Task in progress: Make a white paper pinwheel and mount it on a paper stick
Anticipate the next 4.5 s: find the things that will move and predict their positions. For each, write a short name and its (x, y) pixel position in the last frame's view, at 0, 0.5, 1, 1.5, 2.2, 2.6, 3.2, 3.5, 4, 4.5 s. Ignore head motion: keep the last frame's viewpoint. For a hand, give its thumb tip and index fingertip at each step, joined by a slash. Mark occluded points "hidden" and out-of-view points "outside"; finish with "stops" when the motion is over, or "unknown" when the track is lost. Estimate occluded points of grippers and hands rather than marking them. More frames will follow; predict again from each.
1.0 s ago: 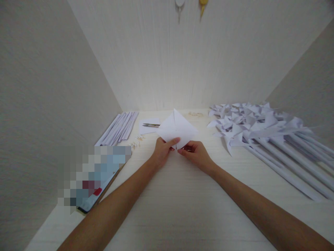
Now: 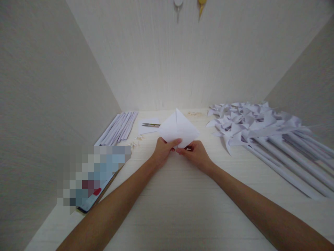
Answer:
left hand: (182, 140)/(179, 137) (182, 140)/(180, 138) (184, 141)/(180, 140) (173, 133)/(169, 134) (183, 142)/(181, 138) (180, 137)/(178, 135) (180, 138)/(178, 135) (180, 137)/(178, 136) (179, 137)/(177, 130) (179, 136)/(176, 129)
right hand: (176, 150)/(177, 153) (175, 149)/(175, 146) (176, 147)/(174, 141) (182, 142)/(183, 143) (196, 132)/(198, 136) (181, 142)/(182, 149) (179, 146)/(181, 150) (178, 146)/(178, 151) (177, 150)/(177, 151) (177, 150)/(176, 152)

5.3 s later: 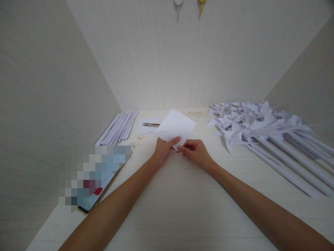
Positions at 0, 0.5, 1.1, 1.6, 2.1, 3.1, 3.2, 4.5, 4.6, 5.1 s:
white paper pinwheel sheet: (175, 128) (176, 129) (176, 131) (180, 133) (179, 133) (185, 140) (183, 144) (182, 148) (182, 148) (177, 136)
left hand: (180, 136)/(178, 131) (181, 137)/(177, 128) (176, 133)/(174, 128) (181, 136)/(180, 132) (181, 137)/(179, 133) (177, 138)/(180, 139) (179, 139)/(182, 139) (183, 146)/(183, 140) (182, 147)/(183, 140) (175, 135)/(173, 128)
right hand: (177, 147)/(179, 152) (183, 145)/(181, 145) (182, 144)/(183, 144) (184, 141)/(187, 144) (183, 140)/(186, 144) (187, 140)/(197, 133) (186, 143)/(196, 134) (184, 147)/(192, 135) (184, 147)/(191, 135) (190, 146)/(191, 134)

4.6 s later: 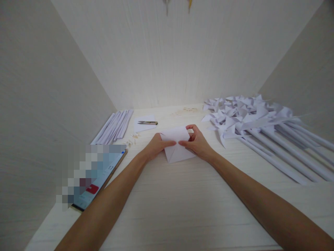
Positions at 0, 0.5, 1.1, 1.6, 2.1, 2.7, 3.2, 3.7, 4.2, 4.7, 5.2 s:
white paper pinwheel sheet: (177, 144) (171, 132) (170, 132) (172, 131) (174, 132) (174, 131) (174, 132) (176, 132) (180, 136) (179, 145) (173, 136)
left hand: (177, 143)/(178, 136) (170, 132)/(167, 125) (170, 132)/(167, 124) (175, 134)/(173, 132) (176, 135)/(174, 133) (176, 135)/(175, 133) (176, 135)/(173, 134) (177, 134)/(176, 133) (175, 135)/(178, 136) (179, 146)/(178, 142) (175, 136)/(172, 133)
right hand: (179, 143)/(185, 131) (184, 141)/(185, 130) (177, 145)/(175, 141) (178, 136)/(179, 140) (178, 134)/(180, 140) (178, 134)/(181, 140) (178, 135)/(183, 137) (180, 135)/(190, 127) (183, 137)/(191, 125) (181, 145)/(183, 128) (186, 136)/(190, 123)

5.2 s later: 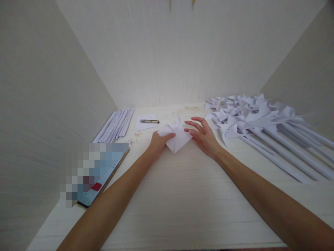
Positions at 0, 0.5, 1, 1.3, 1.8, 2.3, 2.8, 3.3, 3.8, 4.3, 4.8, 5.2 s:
white paper pinwheel sheet: (175, 135) (175, 132) (178, 132) (178, 132) (178, 132) (178, 132) (179, 132) (179, 132) (180, 132) (181, 132) (180, 141) (180, 142)
left hand: (177, 134)/(174, 131) (175, 132)/(172, 130) (179, 134)/(176, 133) (178, 134)/(175, 134) (179, 134)/(175, 135) (179, 135)/(175, 136) (179, 135)/(176, 137) (180, 135)/(175, 138) (181, 134)/(178, 134) (182, 138)/(179, 134) (181, 142)/(180, 141) (180, 143)/(181, 142)
right hand: (189, 134)/(192, 121) (180, 138)/(182, 138) (182, 133)/(181, 138) (182, 133)/(183, 137) (182, 134)/(184, 139) (182, 135)/(185, 139) (182, 135)/(185, 139) (181, 135)/(185, 139) (183, 134)/(194, 127) (185, 132)/(196, 125) (183, 141)/(188, 127) (183, 142)/(186, 127)

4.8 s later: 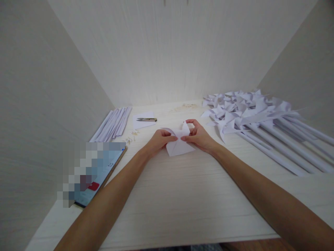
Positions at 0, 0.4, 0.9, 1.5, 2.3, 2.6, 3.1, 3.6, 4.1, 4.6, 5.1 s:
white paper pinwheel sheet: (178, 139) (179, 139) (169, 128) (175, 128) (177, 128) (177, 128) (177, 127) (174, 126) (186, 152) (175, 186) (172, 185)
left hand: (179, 139)/(178, 139) (179, 140)/(179, 139) (167, 127)/(165, 126) (175, 130)/(175, 133) (177, 131)/(175, 135) (177, 131)/(175, 135) (178, 131)/(177, 133) (174, 129)/(173, 132) (183, 153)/(184, 149) (167, 187)/(175, 180) (164, 186)/(175, 181)
right hand: (181, 139)/(186, 124) (181, 140)/(184, 124) (180, 142)/(180, 124) (179, 131)/(181, 133) (179, 129)/(183, 133) (180, 129)/(183, 133) (180, 128)/(183, 132) (190, 123)/(193, 125) (187, 129)/(191, 127) (142, 136)/(139, 139) (133, 140)/(138, 141)

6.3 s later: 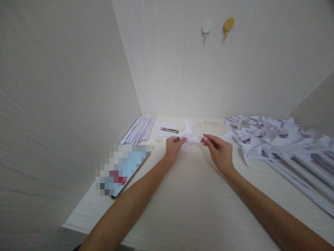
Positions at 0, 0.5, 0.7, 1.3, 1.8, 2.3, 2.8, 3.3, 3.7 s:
white paper pinwheel sheet: (188, 136) (190, 137) (193, 138) (194, 139) (195, 140) stops
left hand: (187, 139)/(185, 142) (189, 140)/(188, 140) (192, 142)/(191, 142) (192, 143)/(192, 143) (191, 145)/(193, 145) stops
right hand: (204, 140)/(202, 136) (198, 144)/(196, 147) (198, 143)/(196, 146) (199, 144)/(198, 149) stops

